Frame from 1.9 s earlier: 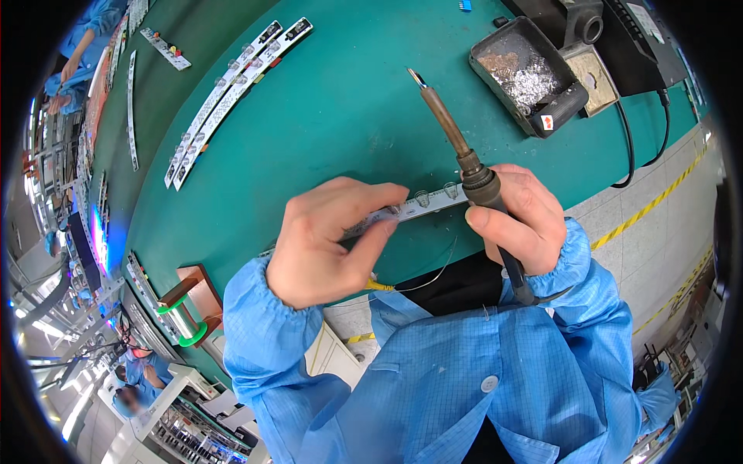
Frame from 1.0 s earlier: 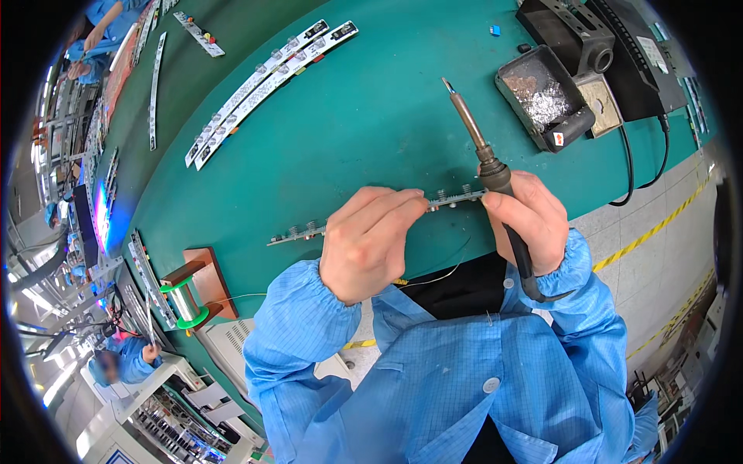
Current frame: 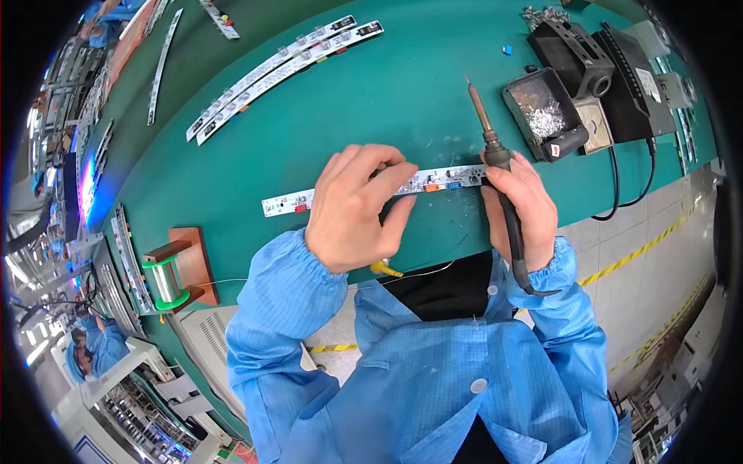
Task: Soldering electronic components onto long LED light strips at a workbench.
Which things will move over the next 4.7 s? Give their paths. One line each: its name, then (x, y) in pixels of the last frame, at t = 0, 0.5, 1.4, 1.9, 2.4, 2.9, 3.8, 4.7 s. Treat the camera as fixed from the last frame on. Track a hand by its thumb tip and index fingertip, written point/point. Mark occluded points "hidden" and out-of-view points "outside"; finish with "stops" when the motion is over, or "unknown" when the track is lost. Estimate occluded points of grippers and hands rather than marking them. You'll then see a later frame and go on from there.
soldering iron: (496, 154) (519, 153) (551, 168) (542, 168) (532, 169) (509, 172) (535, 180) (472, 246)
long white LED circuit strip with green sticker: (128, 291) (128, 291) (128, 291) (119, 296) (103, 281) (232, 237) (336, 119) (342, 115)
thin solder wire: (424, 273) (424, 273) (424, 273) (424, 273) (424, 273) (424, 273) (424, 273) (352, 297)
left hand: (400, 193)/(409, 176) (236, 247)/(208, 220) (139, 311)/(132, 310) (135, 314)/(133, 313) (117, 275)/(128, 259) (203, 276)/(266, 265) (320, 133)/(323, 115) (452, 291)/(458, 286)
right hand: (491, 185)/(490, 169) (507, 188)/(512, 161) (537, 197)/(543, 176) (535, 199)/(539, 178) (522, 195)/(526, 177) (491, 200)/(505, 184) (502, 211)/(540, 193) (466, 284)/(484, 257)

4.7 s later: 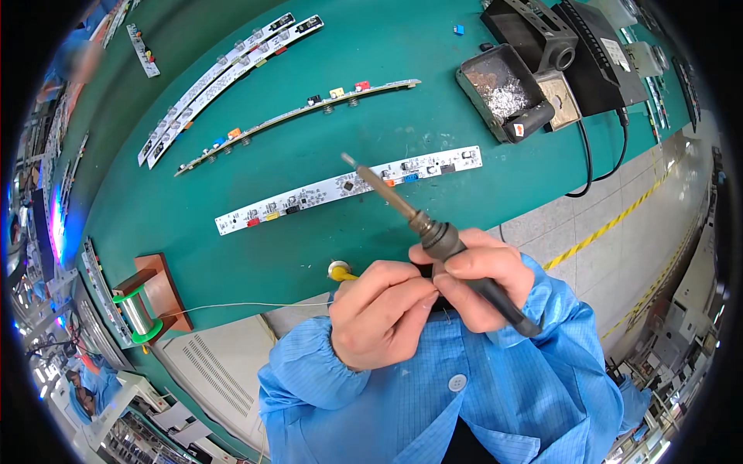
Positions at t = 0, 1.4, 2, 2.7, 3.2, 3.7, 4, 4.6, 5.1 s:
soldering iron: (439, 239) (418, 241) (504, 224) (507, 154) (502, 149) (505, 149) (506, 149) (545, 156) (508, 140)
thin solder wire: (319, 304) (260, 296) (256, 295) (302, 266) (302, 263) (306, 259) (308, 259) (309, 281) (304, 276)
left hand: (424, 288)/(429, 283) (353, 211)/(347, 214) (351, 216)/(346, 222) (407, 197)/(401, 199) (401, 196)/(397, 198) (404, 195)/(402, 197) (408, 198)/(405, 201) (408, 244)/(409, 226) (226, 231)/(218, 213)
right hand: (437, 279)/(453, 251) (419, 265)/(421, 249) (485, 258)/(497, 233) (531, 154)/(517, 145) (523, 147)/(505, 136) (528, 144)/(505, 135) (529, 145)/(508, 135) (546, 191)/(549, 157) (505, 175)/(505, 148)

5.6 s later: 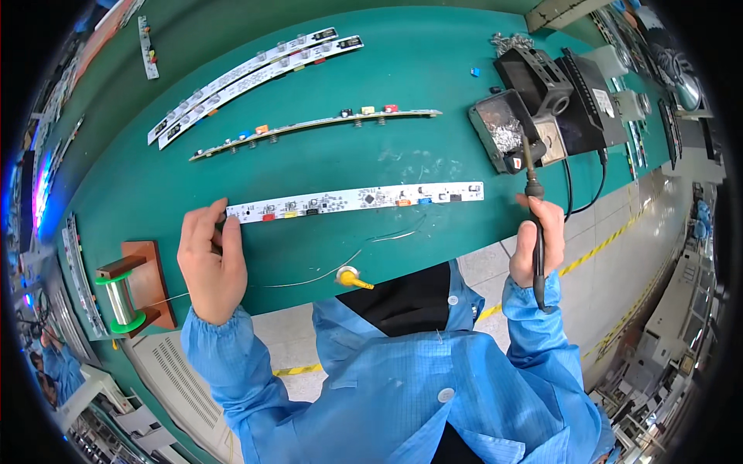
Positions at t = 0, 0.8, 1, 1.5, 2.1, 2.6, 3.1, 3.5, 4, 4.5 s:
soldering iron: (534, 191) (509, 190) (507, 188) (524, 173) (519, 162) (519, 189) (522, 188) (522, 195) stops
long white LED circuit strip: (355, 200) (371, 214) (372, 215) (367, 217) (356, 224) (205, 40) outside stops
small metal spring: hidden hidden hidden hidden hidden hidden hidden hidden (491, 46) (478, 28)
small metal spring: hidden hidden hidden hidden hidden hidden hidden hidden (491, 46) (479, 28)
left hand: (229, 221)/(224, 201) (204, 239)/(203, 226) (199, 248)/(199, 232) (227, 275)/(215, 247) (227, 277)/(218, 258) (100, 134)/(109, 128) outside (403, 2)/(401, 3) (475, 37)/(487, 39) (472, 27)/(473, 28)
right hand: (521, 219)/(531, 195) (475, 208)/(502, 199) (475, 212)/(504, 197) (492, 210)/(520, 188) (501, 205)/(522, 180) (497, 219)/(526, 199) (496, 219)/(529, 197) (495, 222)/(530, 201) (486, 226)/(530, 207) (485, 225)/(528, 204)

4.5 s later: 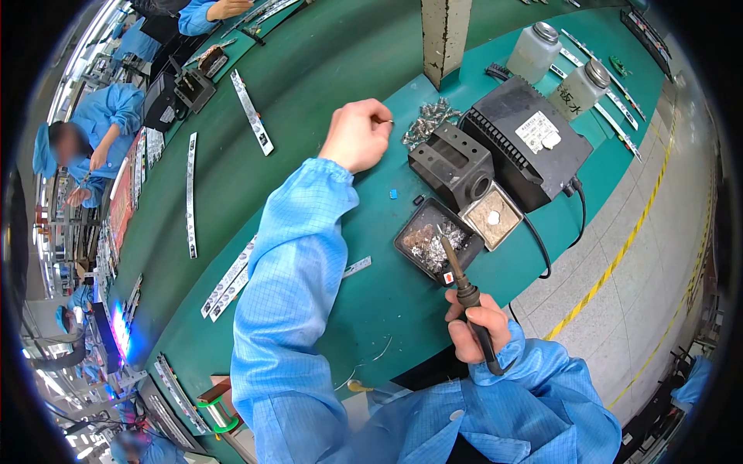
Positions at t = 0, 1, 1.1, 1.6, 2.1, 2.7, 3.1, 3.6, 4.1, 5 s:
soldering iron: (468, 296) (435, 303) (428, 303) (425, 295) (439, 296) (508, 265) (517, 250) (447, 295) (397, 310) (403, 279)
long white LED circuit strip with green sticker: (306, 284) (306, 284) (306, 284) (306, 284) (306, 284) (306, 284) (306, 284) (306, 284) (306, 284) (332, 326)
small metal spring: (390, 122) (404, 362) (405, 362) (402, 361) (409, 357) (456, 308) (467, 292) (390, 354) (351, 357) hidden
small metal spring: (390, 122) (398, 372) (399, 373) (394, 375) (397, 377) (375, 161) (403, 134) (376, 181) hidden hidden
left hand: (384, 125)/(388, 123) (395, 361)/(404, 360) (395, 360)/(405, 360) (395, 365)/(395, 361) (390, 360)/(399, 357) (374, 166)/(373, 156) (397, 124)/(396, 121) (398, 360)/(397, 336) (343, 362)/(339, 356) (291, 327)/(290, 321)
right hand: (447, 324)/(467, 308) (415, 367)/(436, 315) (413, 367)/(432, 311) (415, 363)/(432, 301) (421, 361)/(446, 305) (462, 318)/(512, 279) (473, 303)/(519, 267) (418, 348)/(450, 319) (389, 354)/(391, 326) (404, 308)/(393, 301)

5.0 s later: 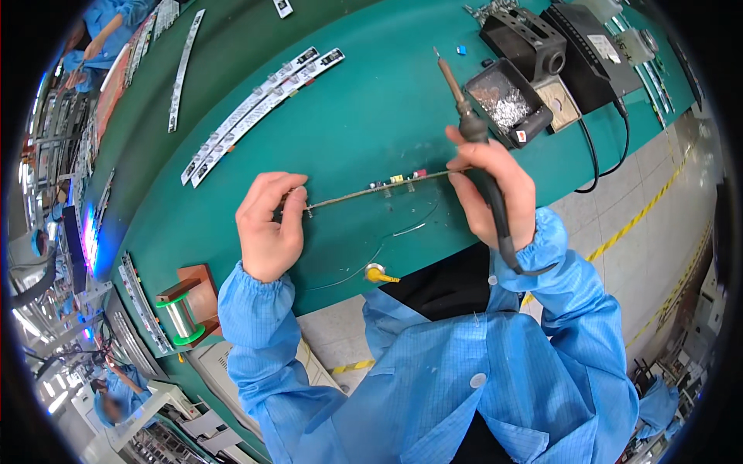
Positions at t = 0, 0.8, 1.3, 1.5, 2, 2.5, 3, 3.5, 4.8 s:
soldering iron: (472, 128) (474, 153) (487, 169) (483, 172) (482, 174) (480, 172) (484, 173) (485, 172) (471, 130)
long white LED circuit strip with green sticker: (354, 195) (371, 208) (371, 221) (373, 220) (364, 225) (364, 224) (378, 222) (381, 220) (356, 209)
small metal spring: hidden hidden hidden (397, 200) (406, 179) (411, 179) (435, 191) (441, 192) hidden
left hand: (299, 190)/(301, 180) (295, 219)/(295, 209) (342, 225)/(340, 213) (383, 209)/(385, 195) (396, 178)/(403, 168) (404, 181)/(414, 168) (424, 193)/(435, 184) (429, 196)/(439, 189) (417, 190)/(416, 183)
right hand: (460, 172)/(462, 147) (472, 194)/(468, 169) (473, 195)/(473, 187) (469, 204)/(469, 190) (469, 216)/(468, 189) (466, 211)/(469, 190) (468, 212)/(471, 189) (468, 210)/(470, 188) (467, 181)/(457, 151)

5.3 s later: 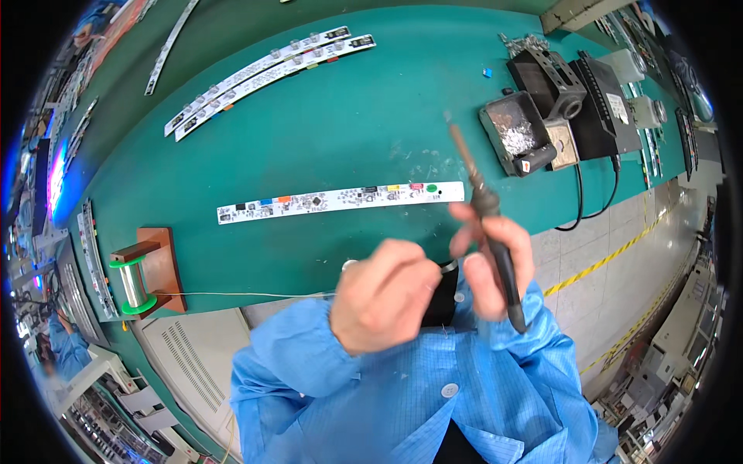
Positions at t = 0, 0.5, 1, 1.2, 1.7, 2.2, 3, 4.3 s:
soldering iron: (485, 205) (539, 182) (503, 231) (472, 266) (443, 264) (440, 262) (554, 220) (500, 231)
thin solder wire: (302, 296) (306, 283) (304, 259) (304, 259) (307, 258) (309, 258) (308, 257) (318, 268)
left hand: (424, 273)/(429, 267) (409, 264)/(412, 263) (392, 242)/(386, 245) (390, 237)/(385, 241) (395, 233)/(388, 240) (397, 231)/(388, 237) (397, 237)/(391, 243) (406, 241)/(402, 250)
right hand: (463, 256)/(489, 214) (503, 230)/(535, 195) (505, 269)/(511, 243) (466, 291)/(471, 275) (439, 289)/(434, 268) (445, 284)/(433, 270) (544, 247)/(558, 214) (511, 255)/(506, 236)

